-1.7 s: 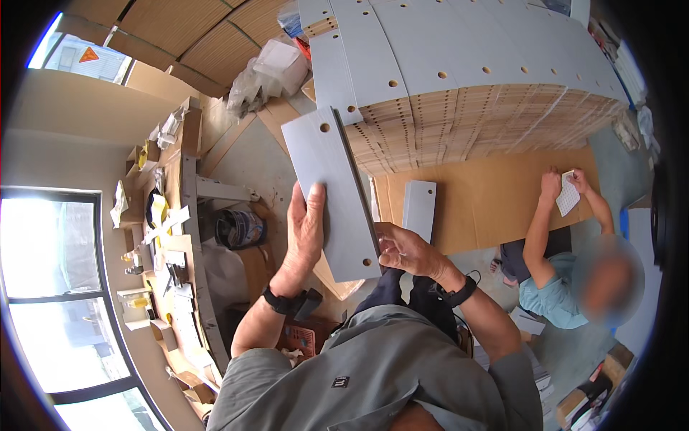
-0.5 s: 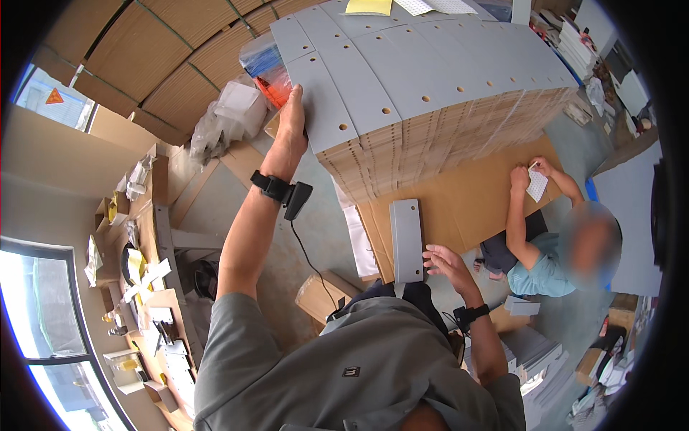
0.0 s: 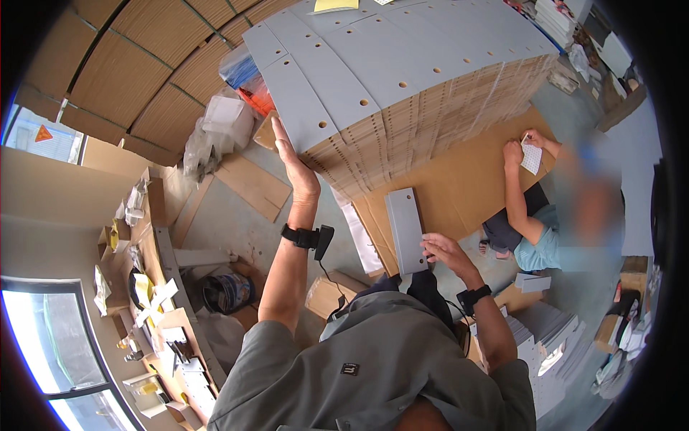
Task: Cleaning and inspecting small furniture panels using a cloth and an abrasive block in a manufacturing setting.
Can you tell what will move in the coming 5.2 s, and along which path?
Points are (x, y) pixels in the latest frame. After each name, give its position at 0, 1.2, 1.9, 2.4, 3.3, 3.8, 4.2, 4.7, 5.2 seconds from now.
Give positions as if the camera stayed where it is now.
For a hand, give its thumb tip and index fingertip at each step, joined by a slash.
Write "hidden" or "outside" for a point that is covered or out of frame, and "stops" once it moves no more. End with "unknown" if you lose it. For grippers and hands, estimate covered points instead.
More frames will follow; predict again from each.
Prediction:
bundle of small gray panels: (406, 231) (406, 231) (408, 230) (408, 229) (409, 217) (403, 221) (419, 226) (414, 231) (432, 246)
left hand: (278, 140)/(276, 118) (305, 152)/(272, 130) (407, 243)/(401, 241) (410, 243)/(399, 242) (411, 252)/(412, 250) (407, 230)/(396, 222) (416, 236)/(406, 214) (409, 245)/(400, 224) (422, 234)/(421, 230)
right hand: (428, 245)/(424, 239) (422, 244)/(429, 235) (415, 252)/(426, 244) (415, 249)/(426, 243) (421, 245)/(431, 227) (419, 249)/(425, 229) (413, 238)/(416, 226) (411, 251)/(415, 233) (425, 260)/(431, 250)

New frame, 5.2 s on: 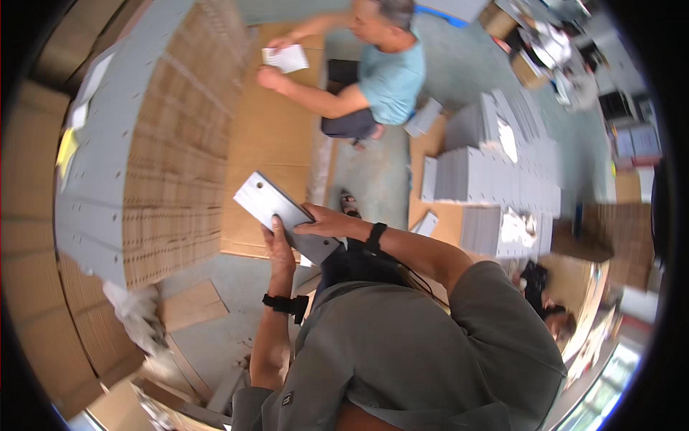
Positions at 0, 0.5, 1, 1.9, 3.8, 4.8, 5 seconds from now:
bundle of small gray panels: (285, 218) (400, 236) (434, 250) (431, 232) (433, 237) (433, 237) (426, 231)
left hand: (273, 218)/(275, 212) (384, 224)/(376, 223) (426, 246)/(416, 242) (354, 241)/(341, 238) (470, 245)/(459, 242) (415, 229)/(401, 226) (417, 229)/(402, 229)
right hand: (296, 231)/(298, 215) (390, 246)/(388, 242) (420, 257)/(418, 255) (422, 244)/(429, 247) (439, 289)/(433, 289) (429, 249)/(431, 251) (419, 236)/(421, 239)

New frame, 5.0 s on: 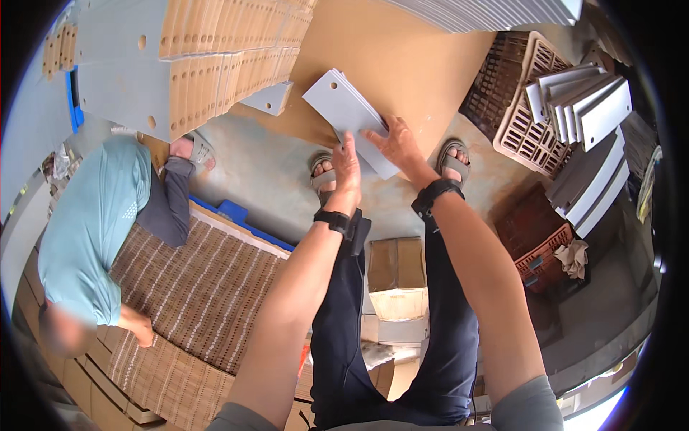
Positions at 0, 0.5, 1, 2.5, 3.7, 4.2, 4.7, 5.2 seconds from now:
bundle of small gray panels: (353, 122) (364, 141) (258, 317) (196, 391) (207, 394) (153, 390) (70, 365) hidden
left hand: (346, 135)/(345, 144) (368, 144)/(372, 146) (280, 301)/(278, 260) (202, 384)/(210, 371) (224, 384)/(220, 377) (161, 389)/(156, 372) (81, 373)/(76, 336) (44, 308)/(56, 276)
right hand: (365, 133)/(382, 115) (380, 143)/(384, 135) (313, 334)/(309, 249) (199, 376)/(184, 368) (219, 382)/(207, 372) (177, 390)/(158, 357) (103, 373)/(78, 325) unknown

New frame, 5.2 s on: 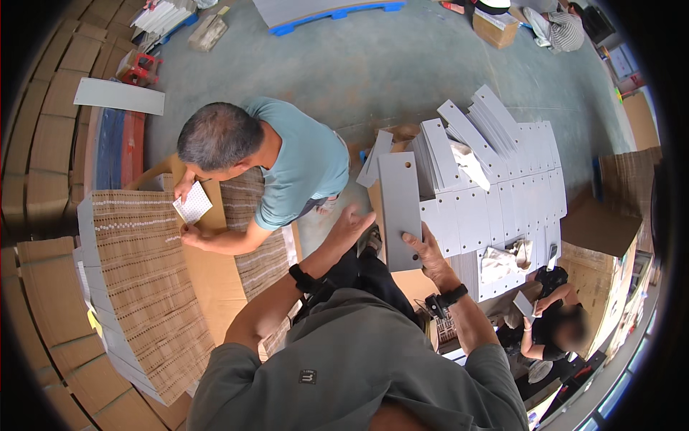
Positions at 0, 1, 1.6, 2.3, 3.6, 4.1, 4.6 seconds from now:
bundle of small gray panels: (399, 210) (366, 32) (336, 35) (302, 6) (161, 61) (153, 73) (143, 107)
left hand: (371, 218)/(366, 212) (306, 168)/(313, 162) (318, 81)/(318, 86) (280, 17)/(274, 30) (142, 80)/(151, 91) (144, 79)/(155, 92) (135, 108)/(148, 118)
right hand: (406, 237)/(404, 223) (373, 30)/(371, 44) (339, 31)/(339, 41) (311, 0)/(308, 13) (165, 44)/(167, 57) (153, 56)/(157, 73) (135, 98)/(146, 106)

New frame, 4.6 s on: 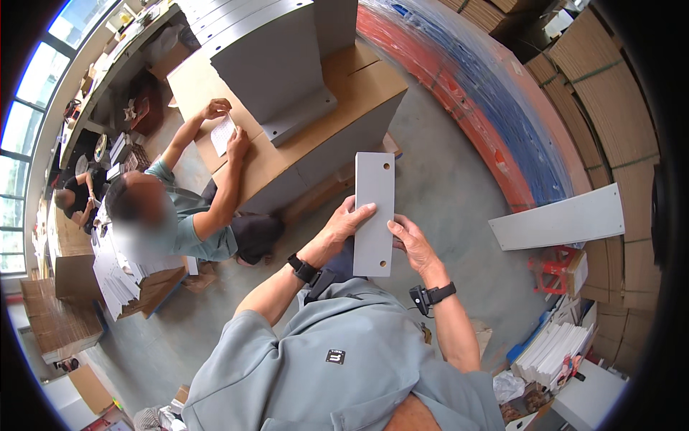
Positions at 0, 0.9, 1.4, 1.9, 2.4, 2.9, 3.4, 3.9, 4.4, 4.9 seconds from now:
bundle of small gray panels: (374, 214) (384, 107) (371, 75) (342, 65) (335, 66) (336, 61) stops
left hand: (372, 205)/(367, 200) (358, 140)/(355, 153) (363, 173)/(356, 181) (355, 189)/(345, 197) (340, 186)/(329, 192) (330, 179)/(321, 184) (368, 148)/(359, 155) (397, 134)/(387, 142) (397, 124)/(386, 132) (390, 125)/(379, 133)
right hand: (390, 226)/(385, 219) (394, 107)/(386, 116) (376, 78)/(372, 85) (344, 67)/(344, 75) (337, 68)/(339, 76) (330, 70)/(326, 73) (332, 68)/(329, 78) (333, 68)/(326, 81) (331, 81)/(325, 87) (333, 82)/(325, 87)

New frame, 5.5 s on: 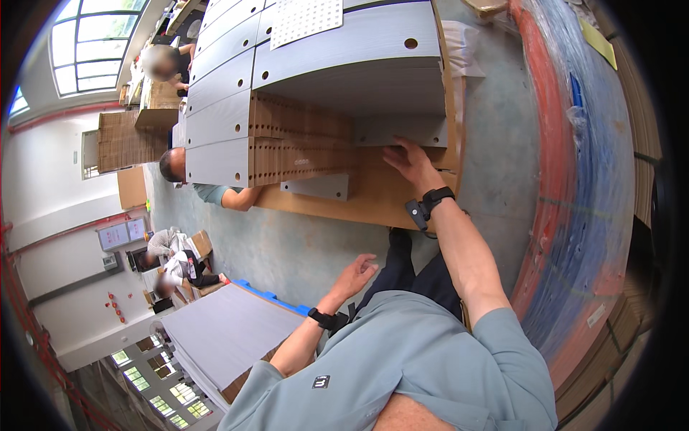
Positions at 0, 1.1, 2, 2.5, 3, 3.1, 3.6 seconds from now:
left hand: (376, 269)/(374, 258) (379, 279)/(375, 269) (375, 292)/(373, 283) (374, 304)/(375, 297) (363, 315)/(369, 310) (362, 313)/(368, 307) (339, 302)/(342, 297)
right hand: (399, 141)/(395, 139) (398, 140)/(391, 145) (403, 170)/(413, 163) (451, 235)/(450, 236) (433, 289)/(438, 284) (426, 287)/(431, 280) (407, 279)/(409, 272)

